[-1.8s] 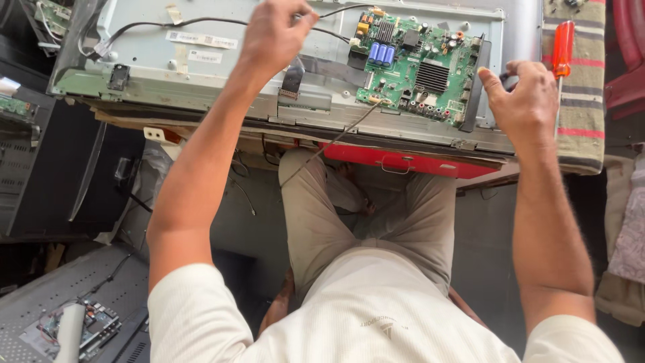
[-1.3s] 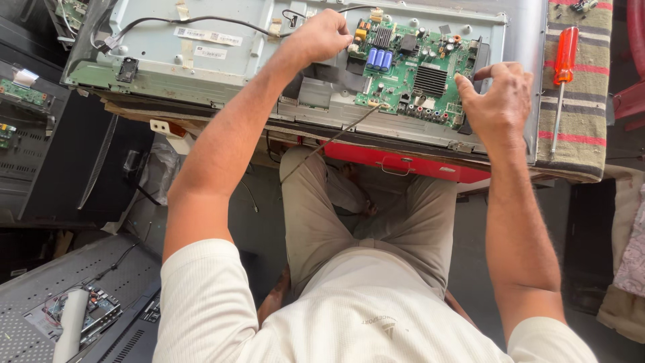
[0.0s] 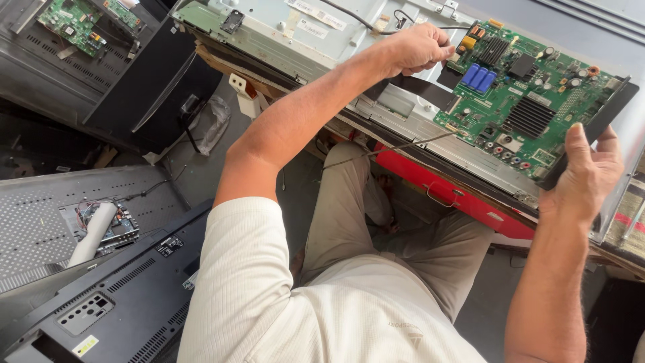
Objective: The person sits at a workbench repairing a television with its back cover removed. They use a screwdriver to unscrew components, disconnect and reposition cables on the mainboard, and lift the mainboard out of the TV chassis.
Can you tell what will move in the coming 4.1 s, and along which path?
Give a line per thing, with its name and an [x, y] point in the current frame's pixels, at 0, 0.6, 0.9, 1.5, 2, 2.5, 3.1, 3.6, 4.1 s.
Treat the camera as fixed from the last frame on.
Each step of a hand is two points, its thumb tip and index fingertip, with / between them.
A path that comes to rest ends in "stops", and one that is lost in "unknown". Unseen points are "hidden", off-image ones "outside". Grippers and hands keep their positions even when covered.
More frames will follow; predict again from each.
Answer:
green TV mainboard: [529, 101] [534, 106] [569, 115] outside outside outside outside outside outside
long black cable with white connector: [338, 8] outside [322, 1] [342, 17] stops
left hand: [458, 49]/[445, 62] [452, 46]/[445, 62] [452, 48]/[445, 57] [470, 74]/[466, 84] [565, 180]/[571, 161] [622, 242]/[599, 222] outside outside outside
right hand: [573, 125]/[588, 111] [585, 130]/[605, 113] [629, 150]/outside outside outside outside outside outside outside

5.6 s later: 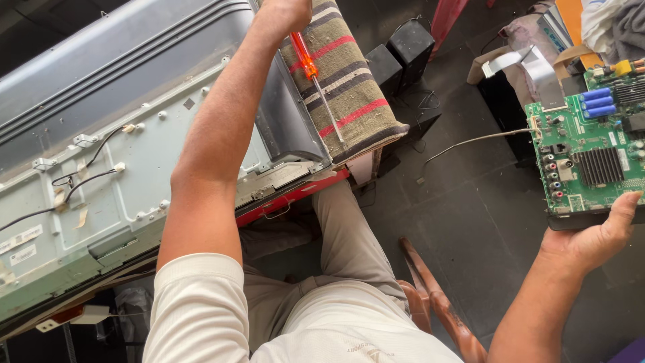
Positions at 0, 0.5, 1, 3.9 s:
green TV mainboard: [597, 146] [590, 125] [550, 130] hidden
right hand: [638, 194]/[628, 166] [623, 172]/[611, 147] [577, 164]/[570, 147] [540, 39]/[535, 42]

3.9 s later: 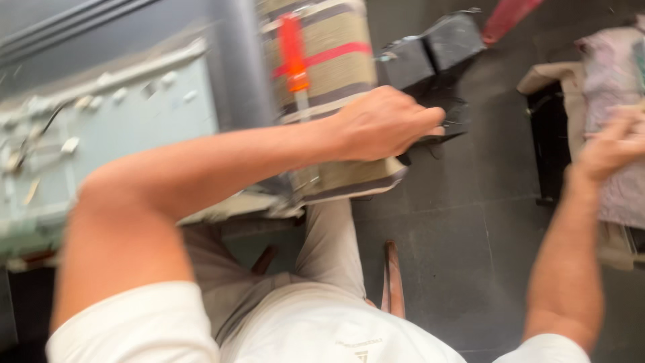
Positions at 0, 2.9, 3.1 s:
orange-handled screwdriver: [299, 86] [306, 169] [318, 169]
left hand: [431, 138]/[416, 124] [283, 211]/[275, 203] [288, 211]/[282, 199]
right hand: [604, 90]/[597, 91] [357, 199]/[365, 191] [346, 192]/[356, 185]

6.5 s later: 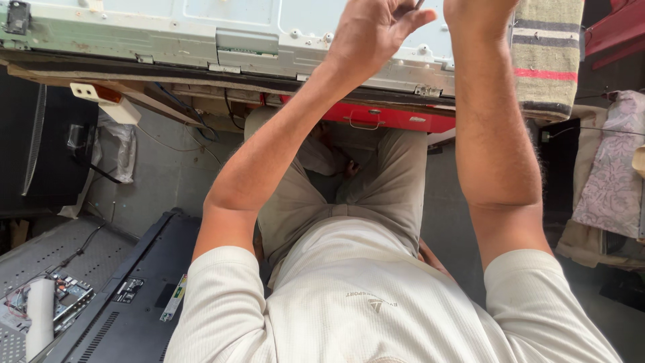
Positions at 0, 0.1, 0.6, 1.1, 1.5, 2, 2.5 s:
orange-handled screwdriver: [418, 4] [417, 4] [412, 4] [414, 4] [420, 11] outside [428, 1]
left hand: [424, 17]/[410, 19] [421, 14]/[426, 10] [421, 13]/[409, 19] [414, 20]/[395, 24] [396, 55]/[393, 44] [404, 53]/[396, 45] [407, 50]/[395, 45]

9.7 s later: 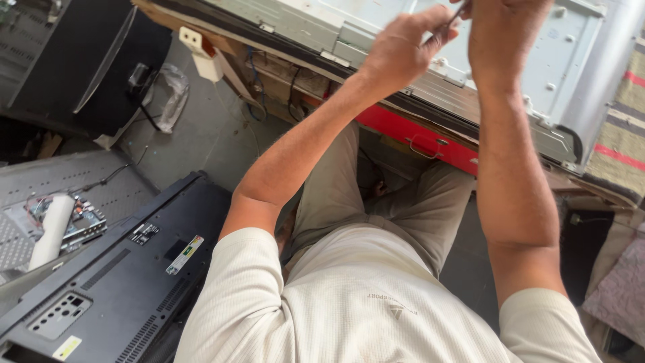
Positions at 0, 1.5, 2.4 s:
orange-handled screwdriver: [464, 8] [456, 21] [459, 14]
left hand: [459, 28]/[449, 26] [452, 38]/[449, 22] [429, 61]/[423, 52]

